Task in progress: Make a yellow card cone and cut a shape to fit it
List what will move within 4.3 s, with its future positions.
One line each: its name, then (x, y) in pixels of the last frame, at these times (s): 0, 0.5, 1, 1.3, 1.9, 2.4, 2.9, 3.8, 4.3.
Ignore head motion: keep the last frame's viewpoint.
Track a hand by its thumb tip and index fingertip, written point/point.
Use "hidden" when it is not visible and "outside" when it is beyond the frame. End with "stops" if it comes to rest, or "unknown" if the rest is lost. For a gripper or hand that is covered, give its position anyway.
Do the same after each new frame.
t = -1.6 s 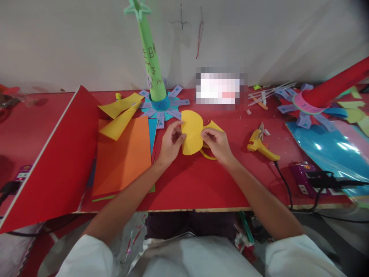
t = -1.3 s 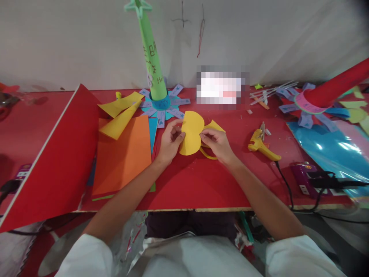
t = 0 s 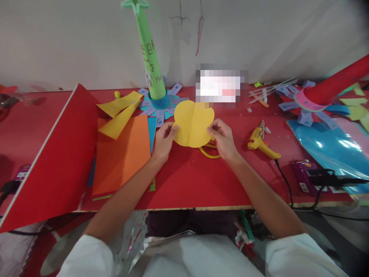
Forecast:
rounded yellow card cutout: (193, 124) (194, 137) (193, 136) (191, 132) (192, 131) (196, 136) (194, 131) stops
left hand: (178, 125)/(178, 127) (186, 130)/(183, 125) (187, 133)/(186, 130) (185, 132)/(184, 127) (181, 129)/(178, 123) (185, 133)/(178, 120) (180, 128)/(172, 117) (181, 128)/(174, 116) (180, 129)/(179, 121)
right hand: (205, 127)/(211, 131) (202, 129)/(204, 130) (202, 130)/(202, 127) (198, 135)/(199, 127) (200, 132)/(201, 129) (207, 126)/(209, 132) (211, 123)/(213, 129) (203, 131)/(199, 128) (205, 130)/(200, 127)

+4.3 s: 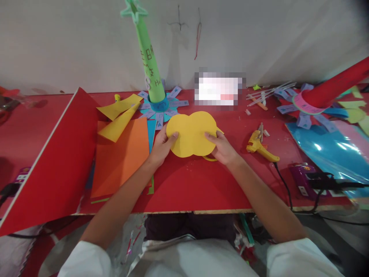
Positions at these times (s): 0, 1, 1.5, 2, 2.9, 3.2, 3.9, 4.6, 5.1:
left hand: (179, 132)/(178, 124) (170, 127)/(169, 130) (178, 131)/(172, 130) (175, 129)/(172, 127) (173, 128)/(172, 130) (174, 128)/(174, 128) (177, 131)/(173, 126) (176, 131)/(172, 127) (180, 133)/(177, 126)
right hand: (203, 133)/(199, 130) (201, 132)/(201, 139) (201, 131)/(210, 139) (207, 127)/(212, 133) (204, 129)/(211, 137) (203, 129)/(208, 137) (208, 125)/(213, 136) (208, 127)/(212, 136) (206, 128)/(210, 136)

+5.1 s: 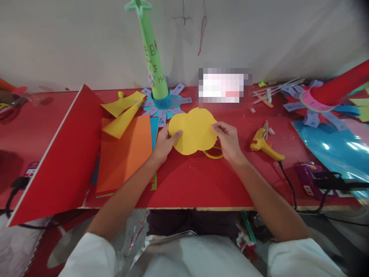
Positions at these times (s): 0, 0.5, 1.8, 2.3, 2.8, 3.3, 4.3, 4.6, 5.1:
rounded yellow card cutout: (193, 132) (194, 142) (193, 138) (195, 130) (193, 132) (194, 128) (192, 134) (192, 134) (194, 129)
left hand: (183, 130)/(180, 123) (175, 123)/(175, 124) (169, 121)/(173, 129) (181, 128)/(177, 130) (161, 123)/(181, 126) (174, 123)/(181, 128) (191, 136)/(180, 134) (190, 135)/(180, 131) (194, 143)/(185, 120)
right hand: (209, 125)/(214, 133) (206, 130)/(205, 132) (208, 127)/(210, 133) (214, 123)/(215, 131) (209, 126)/(209, 133) (213, 124)/(212, 128) (207, 127)/(202, 135) (204, 129)/(201, 135) (207, 130)/(208, 131)

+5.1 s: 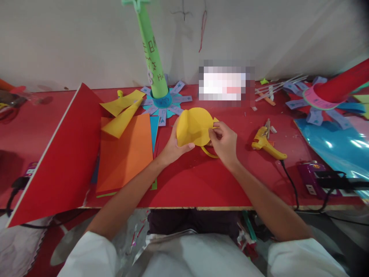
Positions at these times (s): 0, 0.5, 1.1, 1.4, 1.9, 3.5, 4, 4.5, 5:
rounded yellow card cutout: (194, 128) (191, 127) (198, 135) (197, 134) (194, 129) (192, 133) (195, 133) (193, 132) (198, 135)
left hand: (194, 143)/(185, 118) (182, 128)/(180, 125) (182, 131)/(179, 133) (182, 130)/(179, 133) (179, 127)/(178, 125) (178, 128)/(175, 129) (185, 131)/(179, 132) (189, 133)/(177, 133) (193, 136)/(184, 138)
right hand: (208, 129)/(209, 130) (210, 125)/(213, 126) (216, 125)/(217, 125) (216, 122)/(217, 119) (213, 122)/(215, 126) (205, 128)/(213, 136) (211, 128)/(221, 136) (208, 130)/(215, 137) (202, 129)/(207, 136)

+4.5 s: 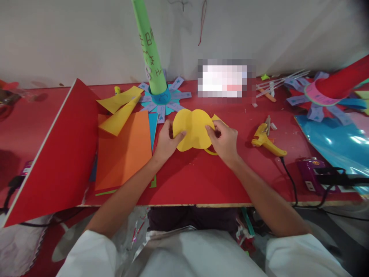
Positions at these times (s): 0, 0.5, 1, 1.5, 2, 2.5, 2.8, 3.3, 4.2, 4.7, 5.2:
rounded yellow card cutout: (193, 129) (198, 132) (193, 131) (193, 132) (194, 135) (195, 132) (201, 138) (195, 136) (194, 137) (196, 142) (194, 132)
left hand: (188, 130)/(176, 130) (192, 133)/(184, 135) (190, 131)/(179, 120) (189, 132)/(183, 128) (189, 131)/(184, 136) (191, 133)/(184, 131) (188, 135)/(187, 137) (192, 134)/(188, 131) (190, 132)/(189, 132) (189, 133)/(188, 134) (189, 131)/(181, 136)
right hand: (208, 126)/(215, 134) (201, 126)/(206, 133) (196, 132)/(201, 136) (197, 129)/(207, 138) (198, 130)/(207, 138) (201, 129)/(203, 127) (206, 129)/(205, 129) (211, 123)/(202, 122) (197, 131)/(200, 131) (209, 123)/(198, 132) (198, 131)/(204, 138)

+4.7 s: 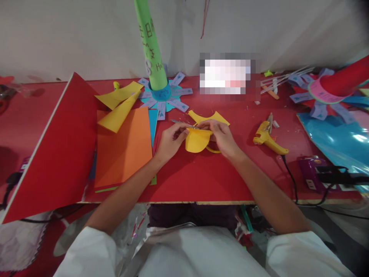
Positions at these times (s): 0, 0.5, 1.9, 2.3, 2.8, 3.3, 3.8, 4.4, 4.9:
rounded yellow card cutout: (197, 139) (195, 129) (196, 129) (197, 133) (203, 127) (206, 124) (204, 127) (199, 137) (195, 135)
left hand: (189, 130)/(189, 131) (190, 128)/(181, 134) (187, 124)/(184, 130) (200, 138)/(190, 147) (204, 146)/(199, 145) (204, 144)/(195, 150) (196, 133)/(191, 141) (186, 128)/(187, 130) (192, 130)/(188, 129)
right hand: (210, 120)/(199, 129) (199, 128)/(205, 136) (196, 132)/(202, 135) (195, 134)/(201, 136) (202, 125)/(205, 129) (206, 124)/(207, 129) (202, 126)/(205, 130) (203, 127)/(200, 128) (207, 126)/(198, 126)

